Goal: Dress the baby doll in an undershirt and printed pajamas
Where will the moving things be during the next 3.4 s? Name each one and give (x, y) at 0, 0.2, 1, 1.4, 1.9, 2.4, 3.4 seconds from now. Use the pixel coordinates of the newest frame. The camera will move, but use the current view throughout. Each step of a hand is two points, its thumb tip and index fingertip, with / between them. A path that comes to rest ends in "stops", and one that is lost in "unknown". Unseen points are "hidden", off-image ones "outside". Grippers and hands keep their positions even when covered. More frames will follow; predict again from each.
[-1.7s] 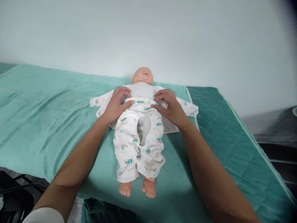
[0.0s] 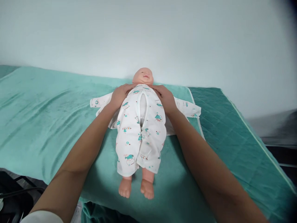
right hand: (154, 90)/(148, 89) (156, 96)/(150, 92) (150, 136)/(147, 132) (151, 142)/(149, 143) (161, 132)/(164, 138) (167, 121)/(164, 117) (161, 107)/(161, 106)

